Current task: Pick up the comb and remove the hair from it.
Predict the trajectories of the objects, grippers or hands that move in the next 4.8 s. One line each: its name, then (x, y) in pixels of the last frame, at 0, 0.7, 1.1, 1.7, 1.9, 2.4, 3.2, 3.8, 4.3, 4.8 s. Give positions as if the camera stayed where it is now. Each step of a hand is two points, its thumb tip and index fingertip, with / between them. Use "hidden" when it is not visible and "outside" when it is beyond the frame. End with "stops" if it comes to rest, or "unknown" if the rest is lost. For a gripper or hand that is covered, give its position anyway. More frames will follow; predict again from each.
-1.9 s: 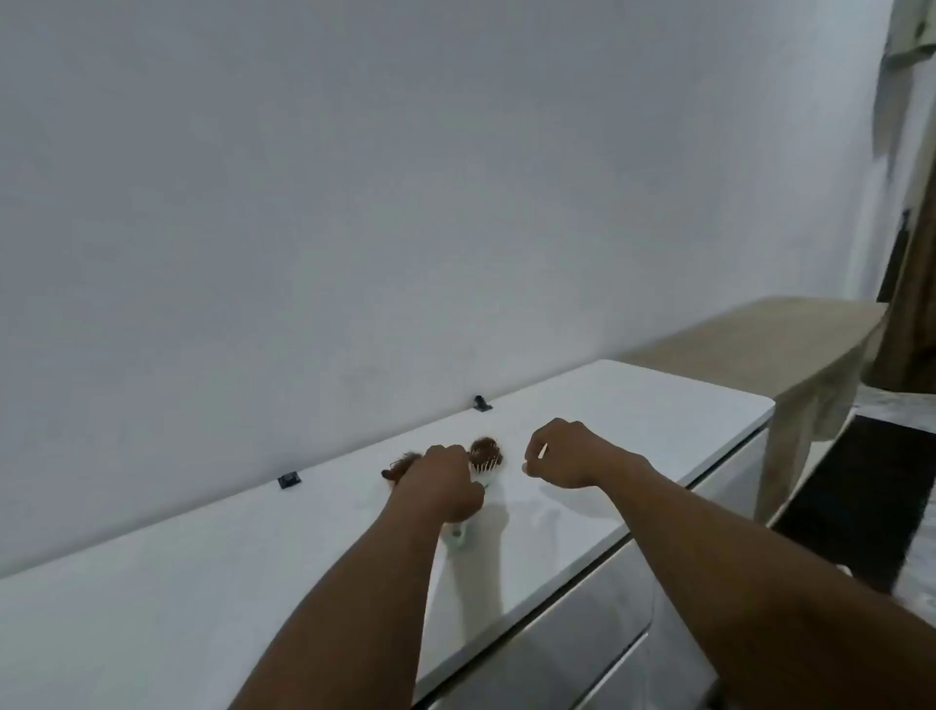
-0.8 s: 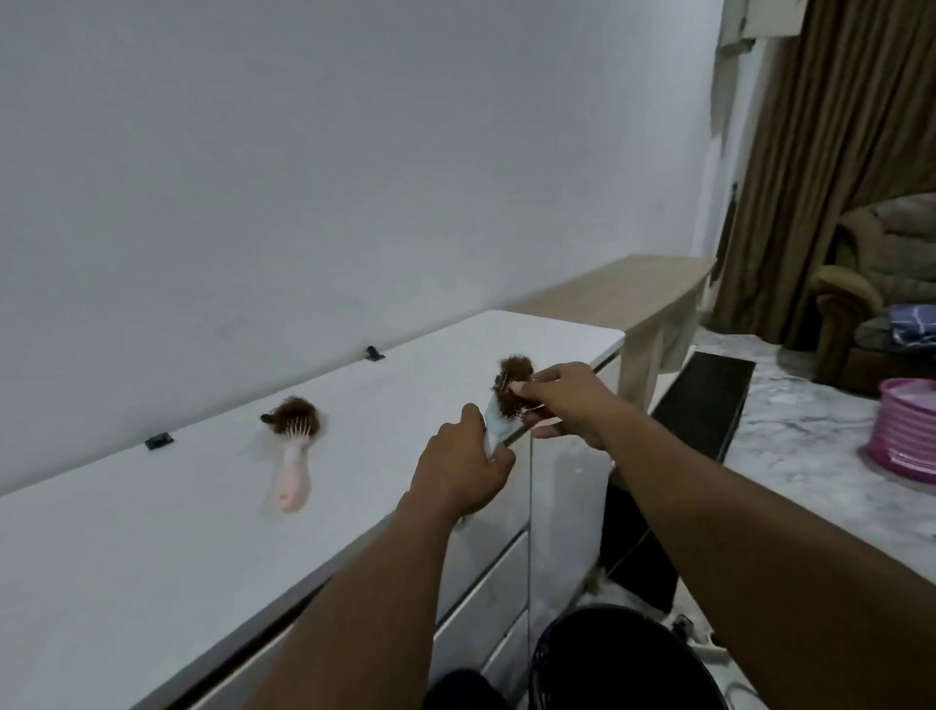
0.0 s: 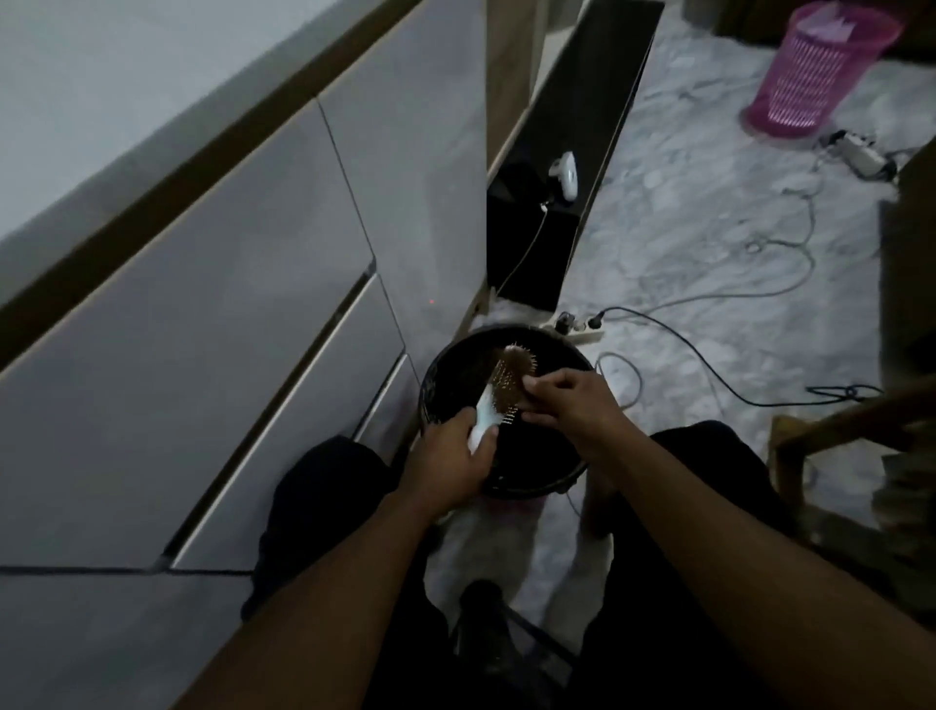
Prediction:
light blue hairbrush: (486, 419) (486, 410) (485, 408) (497, 413) (493, 408) (485, 413) (491, 411) (487, 412) (486, 413) (469, 405)
left hand: (497, 426)/(475, 444) (494, 413)/(484, 425) (496, 408)/(486, 425) (505, 416)/(493, 420) (504, 410)/(493, 423) (491, 410)/(487, 426) (499, 411)/(489, 427) (496, 410)/(490, 428) (496, 408)/(489, 428) (480, 398)/(469, 417)
right hand: (523, 384)/(532, 394) (491, 370)/(508, 371) (510, 370)/(517, 381) (510, 358)/(514, 363) (522, 356)/(522, 367) (488, 389)/(493, 372) (494, 377)/(507, 372) (516, 368)/(515, 375) (514, 378)/(514, 378) (526, 378)/(528, 372)

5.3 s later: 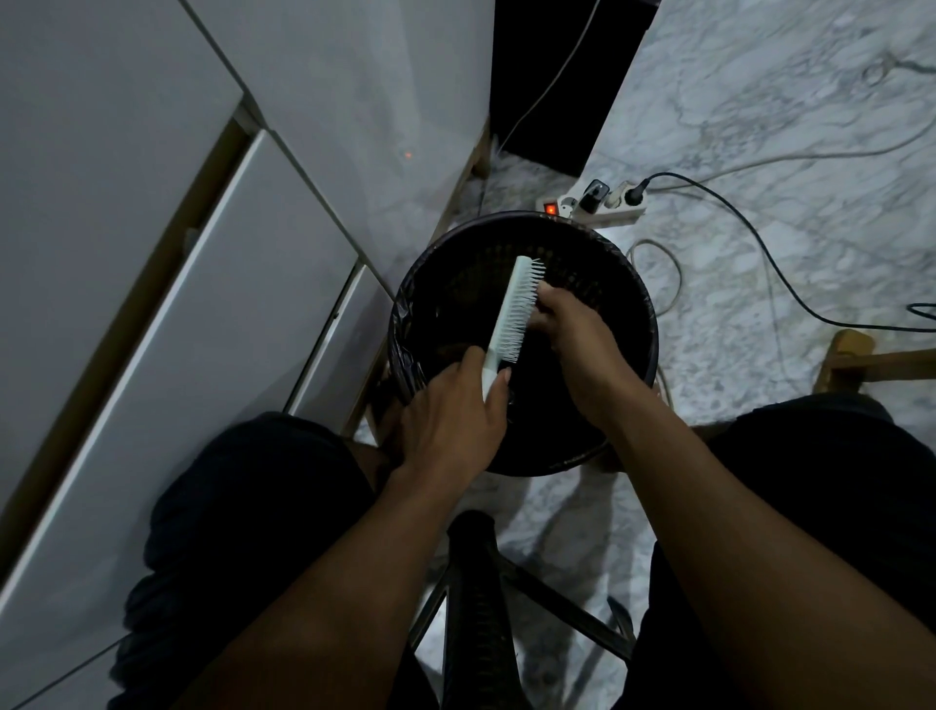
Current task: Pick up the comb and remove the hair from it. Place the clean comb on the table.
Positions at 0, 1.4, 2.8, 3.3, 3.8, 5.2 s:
light blue hairbrush: (491, 366) (499, 372) (506, 390) (486, 379) (448, 363) hidden
left hand: (508, 366)/(485, 374) (517, 365)/(505, 410) (519, 389)/(500, 424) (505, 375)/(492, 407) (486, 371)/(442, 404) unknown
right hand: (535, 289)/(507, 290) (512, 310)/(539, 300) (599, 278)/(583, 298) (494, 311)/(514, 293) (669, 159)/(660, 238) unknown

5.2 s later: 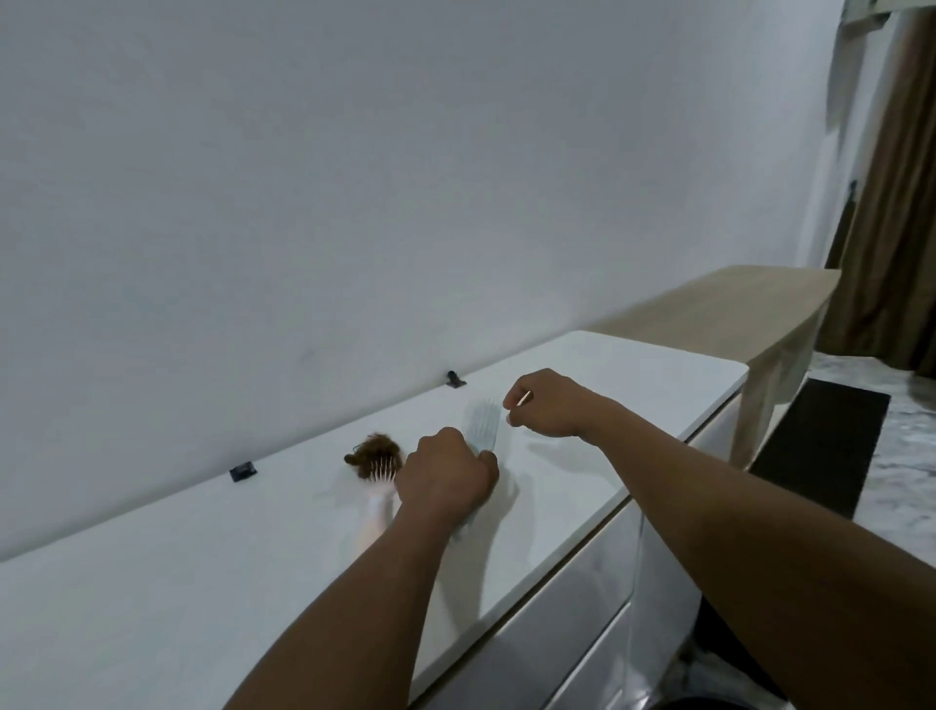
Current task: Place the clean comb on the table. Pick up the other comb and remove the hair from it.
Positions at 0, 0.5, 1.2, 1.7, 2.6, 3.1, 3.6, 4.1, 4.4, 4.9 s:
light blue hairbrush: (475, 457) (475, 478) (469, 486) (469, 486) (469, 486) hidden hidden hidden hidden hidden
pink hairbrush: (380, 498) (380, 498) (380, 540) (381, 468) (720, 557) outside outside outside outside outside
brown hair clump: (376, 454) (376, 454) (382, 450) (385, 426) (738, 490) (760, 709) outside outside outside outside
left hand: (484, 447)/(461, 456) (480, 461)/(458, 464) (391, 469)/(368, 460) (389, 477)/(365, 483) (745, 552)/(721, 586) outside outside outside outside outside
right hand: (514, 417)/(508, 411) (501, 441)/(498, 441) (451, 432)/(456, 432) (433, 435)/(430, 437) (751, 496)/(767, 506) outside outside outside outside outside

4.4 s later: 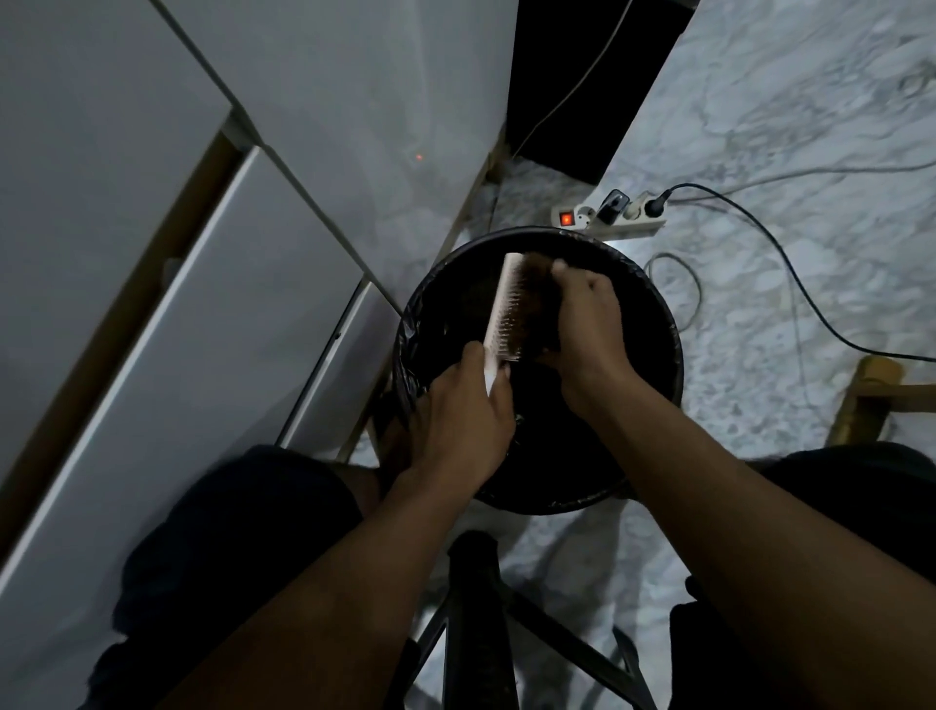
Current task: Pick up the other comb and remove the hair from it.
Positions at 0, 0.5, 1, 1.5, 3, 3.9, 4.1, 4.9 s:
pink hairbrush: (491, 363) (484, 354) (484, 362) (483, 357) (498, 364) (505, 371) (514, 378) (491, 378)
brown hair clump: (535, 302) (524, 307) (519, 312) hidden hidden hidden hidden hidden
left hand: (506, 364)/(491, 377) (503, 350)/(491, 367) (495, 362)/(485, 378) (491, 361)/(481, 368) (516, 354)/(509, 378) (526, 360)/(523, 385) (536, 369)/(528, 397) (513, 363)/(503, 388)
right hand: (555, 262)/(547, 278) (540, 270)/(534, 280) (491, 311)/(511, 310) (488, 294)/(514, 277) (509, 276)/(529, 346) (510, 301)/(536, 282) (539, 280)/(554, 291) (505, 305)/(530, 340)

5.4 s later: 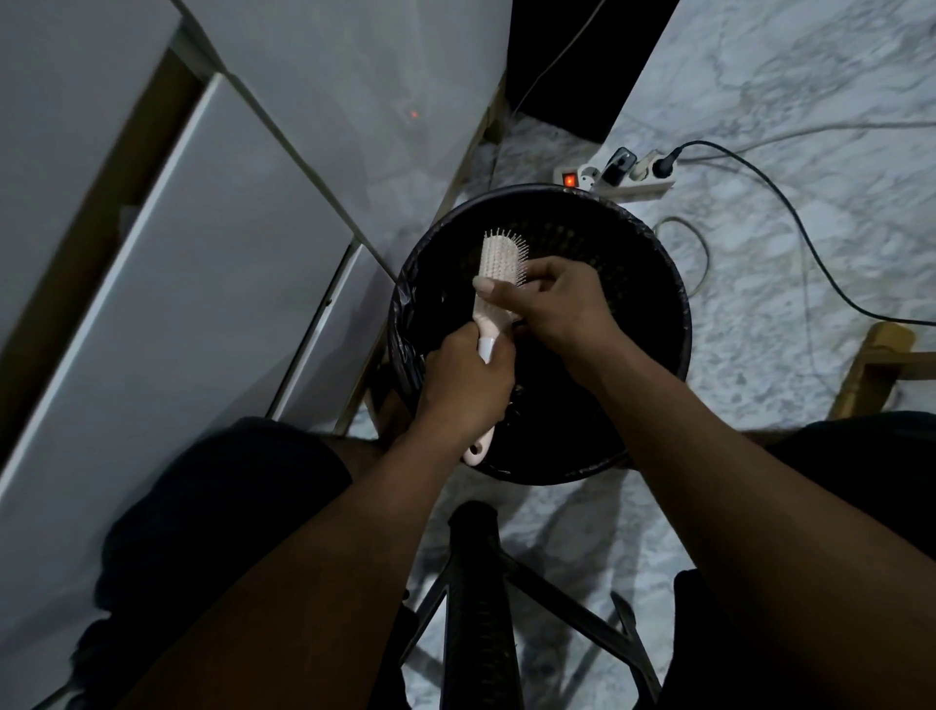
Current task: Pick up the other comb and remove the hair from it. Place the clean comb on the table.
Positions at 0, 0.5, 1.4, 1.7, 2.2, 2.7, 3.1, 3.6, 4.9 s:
pink hairbrush: (487, 338) (498, 332) (512, 345) (484, 353) (482, 233) hidden hidden hidden hidden
left hand: (504, 325)/(503, 349) (519, 324)/(511, 350) (532, 341)/(524, 363) (508, 345)/(495, 365) (541, 183)/(437, 314) unknown
right hand: (476, 283)/(504, 287) (543, 244)/(537, 282) (584, 234)/(566, 254) (578, 260)/(578, 287) (673, 108)/(680, 119) unknown

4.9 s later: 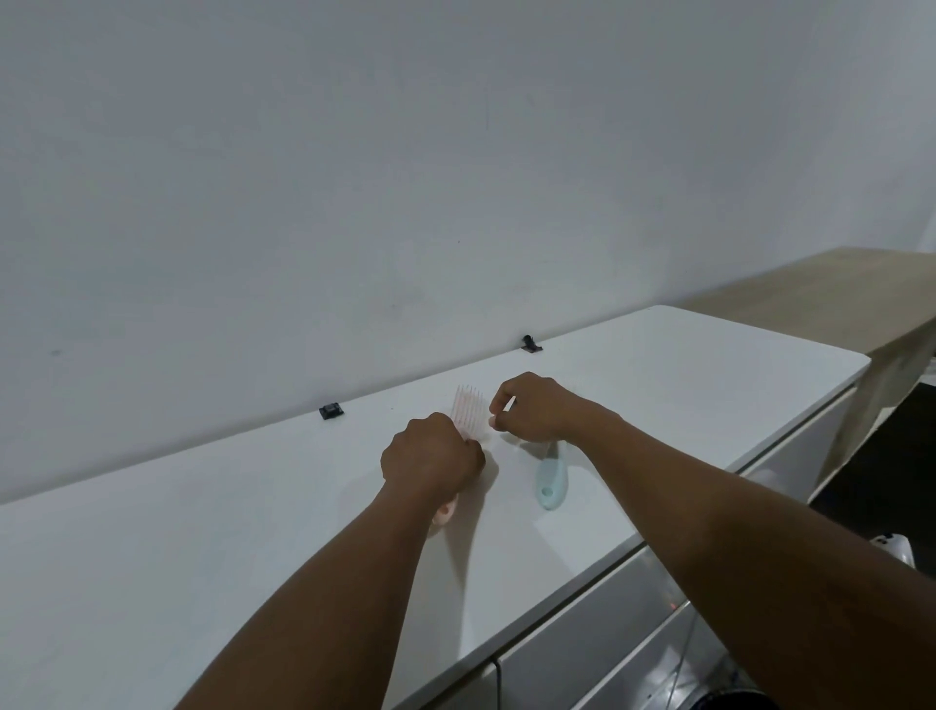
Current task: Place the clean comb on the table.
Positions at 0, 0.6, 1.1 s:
light blue hairbrush: (553, 460) (555, 461) (479, 442)
pink hairbrush: (462, 447) (459, 454) (401, 445)
left hand: (465, 438)/(447, 445) (465, 449)/(446, 449) (401, 442)/(387, 447)
right hand: (495, 418)/(497, 414) (562, 440)/(561, 435) (464, 437)/(479, 416)

